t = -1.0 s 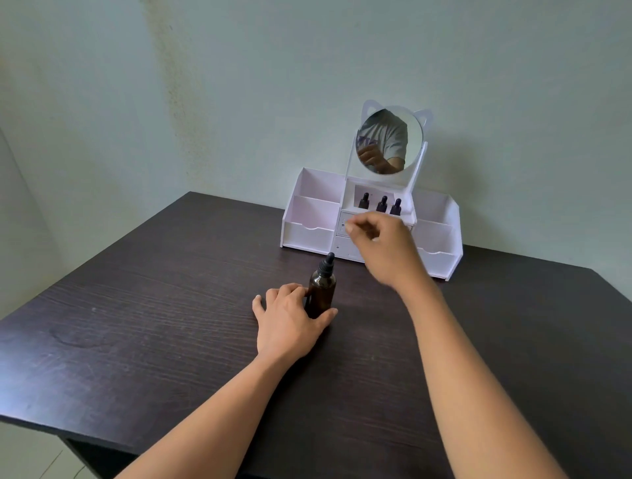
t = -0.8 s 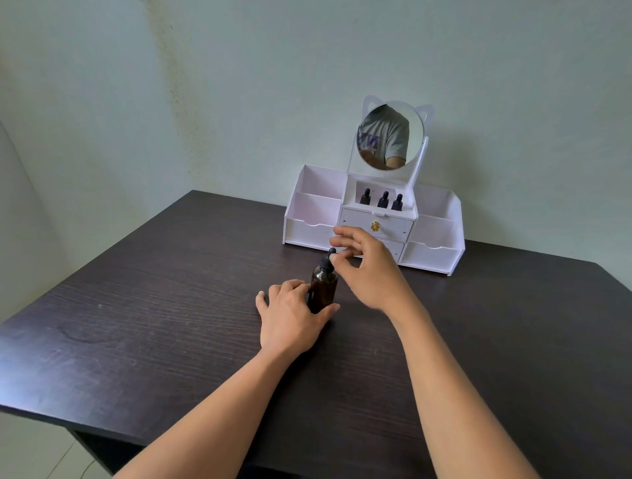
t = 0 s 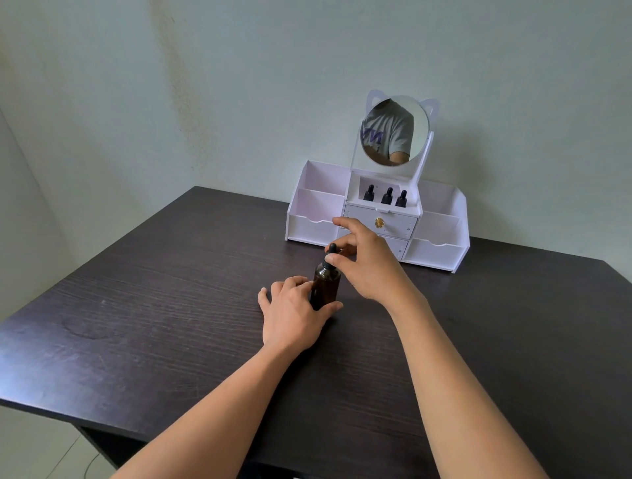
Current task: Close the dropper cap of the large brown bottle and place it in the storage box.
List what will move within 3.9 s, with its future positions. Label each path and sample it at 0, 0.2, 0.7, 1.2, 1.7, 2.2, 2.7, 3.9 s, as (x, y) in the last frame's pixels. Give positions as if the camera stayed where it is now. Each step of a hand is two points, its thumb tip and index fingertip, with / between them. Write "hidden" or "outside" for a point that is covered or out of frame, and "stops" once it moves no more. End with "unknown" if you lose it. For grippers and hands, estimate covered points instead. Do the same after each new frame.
right hand: (328, 255)/(332, 217) (319, 256)/(336, 222) (323, 267)/(341, 210) (323, 254)/(333, 213) (325, 257)/(330, 218) (331, 260)/(327, 222) (321, 258)/(333, 241) (323, 259)/(330, 236)

